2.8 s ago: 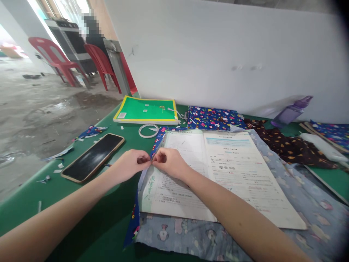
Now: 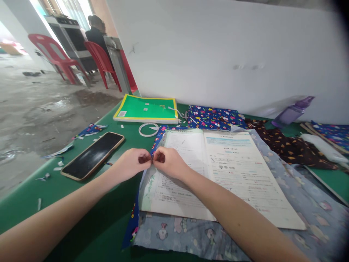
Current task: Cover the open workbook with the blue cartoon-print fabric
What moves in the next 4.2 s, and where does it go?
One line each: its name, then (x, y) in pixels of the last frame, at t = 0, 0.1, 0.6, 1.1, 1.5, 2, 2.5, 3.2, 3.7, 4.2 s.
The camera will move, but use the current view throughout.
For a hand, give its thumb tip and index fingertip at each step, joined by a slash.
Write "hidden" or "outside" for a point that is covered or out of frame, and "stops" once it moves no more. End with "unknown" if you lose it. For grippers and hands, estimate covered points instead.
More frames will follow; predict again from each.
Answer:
left hand: (151, 163)/(149, 164) (151, 163)/(149, 164) (150, 163)/(150, 164) (151, 163)/(150, 164) (151, 163)/(150, 164) (150, 164)/(150, 164) (150, 164)/(149, 164) (151, 155)/(147, 163) stops

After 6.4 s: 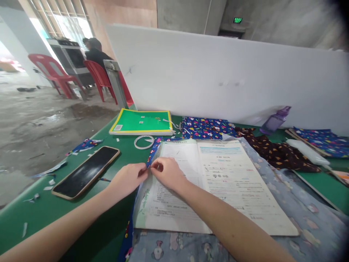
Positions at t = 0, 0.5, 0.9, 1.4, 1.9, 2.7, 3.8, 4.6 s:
thin roll of white tape: (144, 142) (144, 142) (148, 139) (170, 142) (160, 145) (158, 146) stops
left hand: (147, 171)/(141, 178) (148, 155)/(146, 157) (151, 144)/(149, 148) (171, 154)/(171, 154) (165, 153)/(164, 151) (164, 152)/(163, 151) stops
right hand: (153, 169)/(152, 171) (157, 164)/(156, 165) (161, 156)/(159, 157) (182, 136)/(178, 141) (175, 148)/(175, 146) (170, 153)/(169, 148) (169, 154)/(167, 147) (166, 159)/(167, 151)

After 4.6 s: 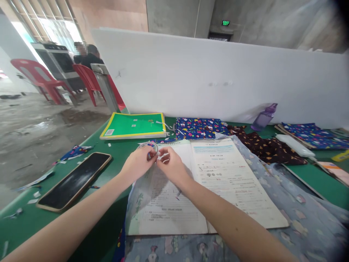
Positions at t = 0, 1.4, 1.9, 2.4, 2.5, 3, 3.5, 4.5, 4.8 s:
thin roll of white tape: (149, 150) (149, 152) (129, 127) (129, 143) stops
left hand: (156, 156)/(155, 157) (158, 150)/(160, 151) (136, 142)/(137, 140) (151, 155)/(143, 159) (151, 157)/(142, 161) (149, 164)/(143, 164) (144, 161)/(144, 162) (143, 162)/(143, 167) (143, 162)/(142, 166)
right hand: (158, 162)/(159, 154) (161, 154)/(159, 157) (152, 171)/(152, 174) (157, 166)/(154, 168) (157, 164)/(154, 166) (156, 160)/(152, 162) (149, 162)/(146, 164) (146, 161)/(146, 161) (145, 160)/(144, 152)

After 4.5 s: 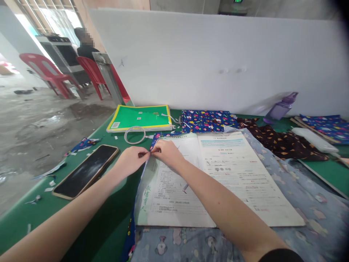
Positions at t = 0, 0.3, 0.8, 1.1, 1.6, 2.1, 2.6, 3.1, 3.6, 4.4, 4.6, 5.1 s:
left hand: (149, 154)/(149, 159) (149, 155)/(148, 158) (150, 156)/(148, 159) (151, 153)/(145, 160) (147, 148)/(143, 156) (145, 147)/(142, 156) (144, 147)/(143, 155) (146, 148)/(142, 156) (152, 153)/(147, 155) (148, 156)/(148, 157) stops
right hand: (152, 154)/(153, 153) (152, 153)/(150, 145) (153, 150)/(152, 152) (154, 150)/(153, 152) (153, 151)/(151, 150) (150, 153)/(151, 155) (152, 151)/(151, 152) (152, 153)/(152, 155) (154, 153)/(157, 152) (153, 156)/(150, 156) stops

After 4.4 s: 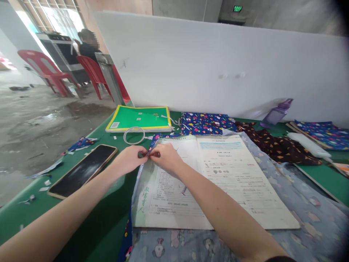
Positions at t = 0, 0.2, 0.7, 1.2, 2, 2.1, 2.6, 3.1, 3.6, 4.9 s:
left hand: (148, 157)/(147, 158) (149, 156)/(147, 158) (148, 157)/(148, 159) (149, 157)/(148, 159) (149, 158)/(148, 158) (149, 158)/(148, 158) (149, 157)/(148, 158) (149, 157)/(148, 158) (151, 157)/(149, 158) (147, 175)/(137, 177)
right hand: (152, 157)/(150, 157) (153, 156)/(151, 157) (152, 156)/(150, 157) (152, 156)/(150, 157) (153, 156)/(152, 158) (154, 156)/(152, 158) (154, 155)/(151, 158) (158, 151)/(156, 153) (164, 145)/(163, 146) (152, 155)/(149, 157)

